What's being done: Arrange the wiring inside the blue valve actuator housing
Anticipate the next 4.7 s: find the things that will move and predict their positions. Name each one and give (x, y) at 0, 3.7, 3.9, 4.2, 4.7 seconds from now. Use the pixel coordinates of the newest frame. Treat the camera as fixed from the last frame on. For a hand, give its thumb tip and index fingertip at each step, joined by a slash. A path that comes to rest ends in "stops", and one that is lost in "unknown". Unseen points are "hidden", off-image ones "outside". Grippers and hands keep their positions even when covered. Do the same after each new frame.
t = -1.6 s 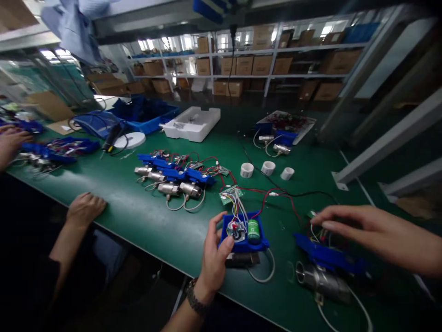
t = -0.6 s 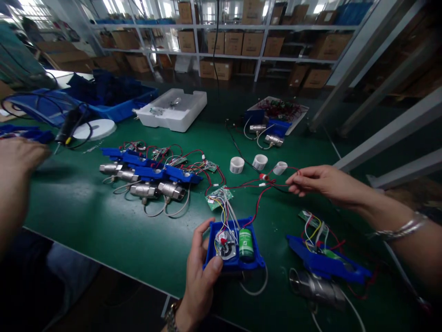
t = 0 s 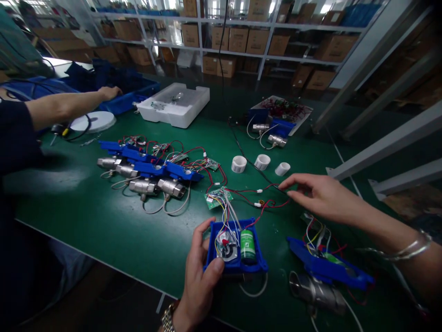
blue valve actuator housing with wiring: (236, 248) (252, 290) (249, 286) (253, 283) (254, 287)
black and red power cable with connector: (280, 191) (321, 193) stops
left hand: (221, 253)/(212, 220) outside/(228, 249) outside/(227, 247) outside/(225, 246) outside/(228, 249)

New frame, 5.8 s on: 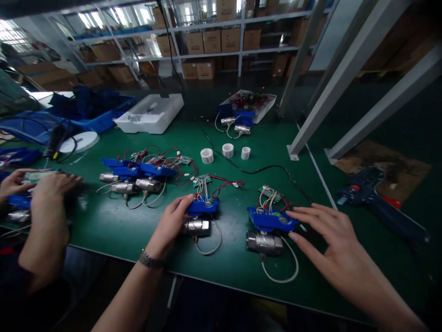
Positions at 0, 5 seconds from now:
blue valve actuator housing with wiring: (271, 227) (267, 237)
left hand: (195, 192)/(195, 197) (275, 270)/(244, 213)

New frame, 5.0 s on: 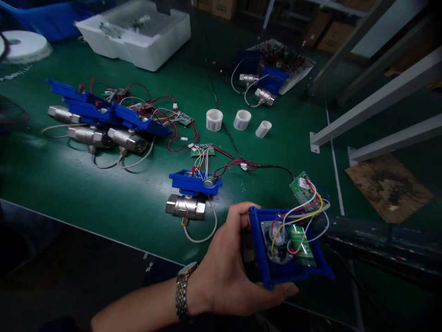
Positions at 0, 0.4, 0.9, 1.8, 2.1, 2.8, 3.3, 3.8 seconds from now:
blue valve actuator housing with wiring: (287, 246) (287, 245) (285, 242) (290, 251) (288, 254) (276, 242) (274, 242) (277, 245)
black and red power cable with connector: (280, 168) (280, 168) (280, 168) (280, 168) (280, 168) (280, 168) (376, 227) (383, 239)
left hand: (298, 297)/(266, 212) (299, 297)/(264, 213) (291, 285)/(255, 207) (298, 310)/(258, 208) (284, 317)/(263, 209) (281, 278)/(246, 201) (277, 281)/(242, 203) (275, 286)/(244, 204)

